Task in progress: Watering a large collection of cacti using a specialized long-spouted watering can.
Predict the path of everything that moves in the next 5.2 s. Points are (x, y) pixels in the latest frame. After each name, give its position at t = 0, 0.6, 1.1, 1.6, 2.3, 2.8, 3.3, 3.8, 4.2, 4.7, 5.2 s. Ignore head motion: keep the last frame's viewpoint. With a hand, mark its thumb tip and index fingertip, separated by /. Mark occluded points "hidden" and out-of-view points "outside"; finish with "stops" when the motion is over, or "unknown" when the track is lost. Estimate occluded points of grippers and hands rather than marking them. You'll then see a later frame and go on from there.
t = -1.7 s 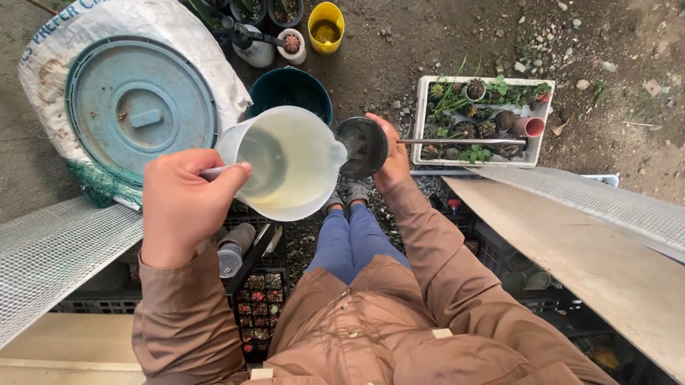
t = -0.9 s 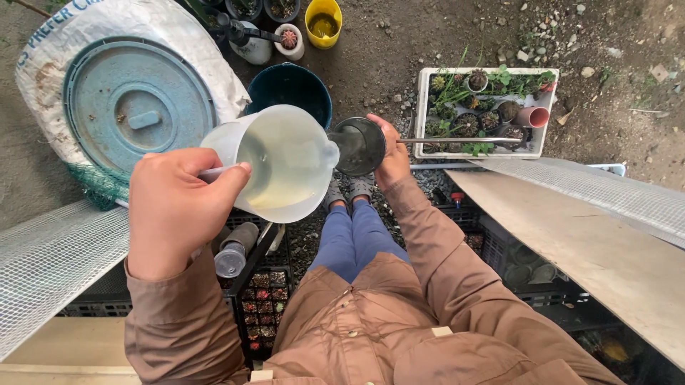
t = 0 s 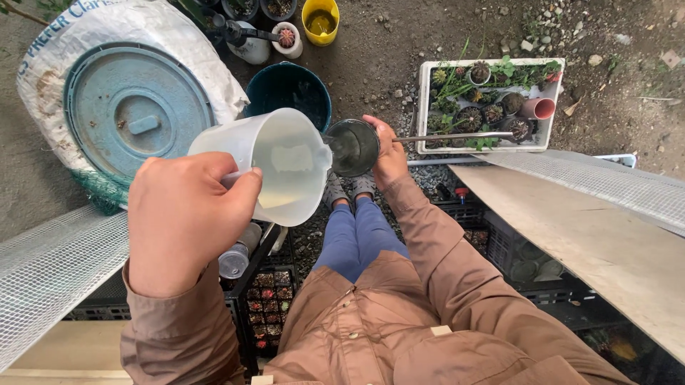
translucent plastic measuring jug: (268, 165) (292, 158) (288, 111) (285, 127) (300, 119) stops
dark long-spouted watering can: (353, 148) (362, 146) (399, 145) (380, 183) (404, 211) (465, 347) outside outside outside outside outside
left hand: (257, 170)/(230, 190) (273, 160)/(250, 178) (271, 135)/(278, 139) (297, 142)/(302, 144) (345, 120)/(354, 128) (428, 382)/(431, 333) outside outside outside outside outside
right hand: (384, 124)/(366, 118) (390, 123)/(372, 117) (410, 128)/(403, 113) (400, 153)/(385, 148) (444, 188)/(423, 173) (520, 344)/(499, 308) outside outside outside outside outside

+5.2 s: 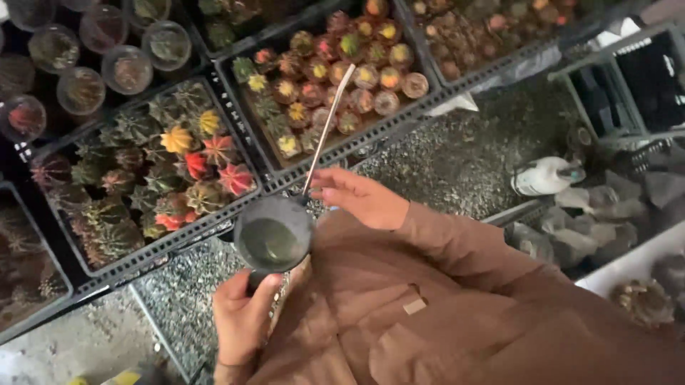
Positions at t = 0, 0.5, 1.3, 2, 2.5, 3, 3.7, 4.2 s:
dark long-spouted watering can: (275, 234) (355, 228) (396, 212) (385, 221) (372, 218) (355, 215) (306, 243) (282, 249)
left hand: (276, 281)/(267, 292) (364, 257)/(358, 273) (409, 234)/(409, 253) (398, 244)/(400, 264) (387, 240)/(391, 260) (368, 236)/(374, 257) (313, 267)/(316, 290) (287, 272)/(288, 291)
right hand: (331, 193)/(313, 176) (386, 200)/(368, 179) (434, 186)/(402, 172) (424, 191)/(393, 180) (423, 187)/(392, 177) (411, 185)/(383, 176) (361, 204)/(339, 192) (326, 229)/(304, 213)

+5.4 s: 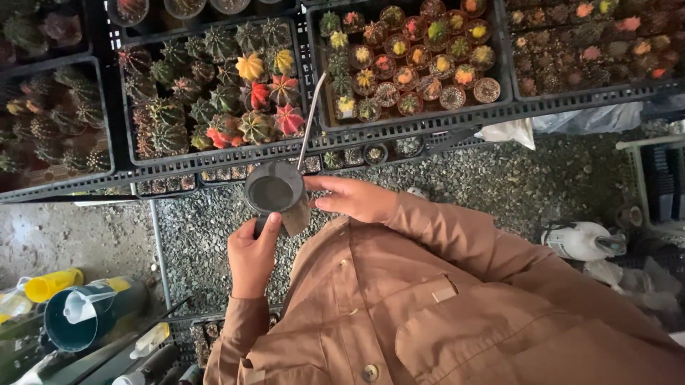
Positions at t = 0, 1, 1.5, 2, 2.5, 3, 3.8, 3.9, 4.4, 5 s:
dark long-spouted watering can: (278, 194) (278, 194) (276, 169) (280, 198) (284, 219) (294, 213) (308, 212) (310, 211) (325, 197) (339, 199)
left hand: (275, 216)/(273, 238) (275, 213)/(276, 235) (273, 186)/(274, 209) (276, 218)/(278, 237) (282, 241)/(279, 265) (292, 235)/(286, 260) (305, 235)/(298, 257) (307, 233)/(299, 255) (320, 220)/(311, 241) (332, 220)/(319, 243)
right hand: (319, 203)/(299, 183) (318, 198)/(299, 177) (318, 173)/(302, 152) (322, 204)/(304, 183) (327, 225)/(305, 205) (339, 221)/(320, 200) (355, 223)/(336, 202) (357, 221)/(337, 200) (370, 210)/(351, 189) (385, 214)/(366, 192)

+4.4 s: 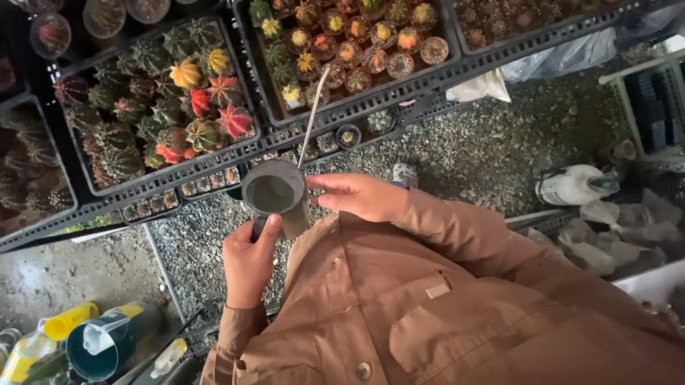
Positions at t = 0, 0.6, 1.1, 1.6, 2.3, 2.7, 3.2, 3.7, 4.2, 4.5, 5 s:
dark long-spouted watering can: (276, 195) (291, 193) (279, 211) (266, 220) (243, 239) (234, 239) (227, 211) (121, 57) outside outside outside
left hand: (275, 218)/(273, 241) (287, 216)/(281, 241) (275, 236)/(268, 259) (263, 246)/(258, 270) (244, 265)/(241, 289) (235, 266)/(234, 289) (223, 237)/(231, 255) (113, 81)/(143, 118) outside/(97, 27) outside/(79, 20) outside/(50, 26)
right hand: (323, 199)/(303, 180) (339, 200)/(319, 181) (326, 218)/(308, 199) (313, 224)/(296, 207) (288, 240)/(275, 223) (278, 237)/(266, 222) (271, 202)/(253, 190) (245, 89)/(213, 78) (270, 56)/(249, 54) (248, 65)/(231, 58) (192, 89)/(183, 81)

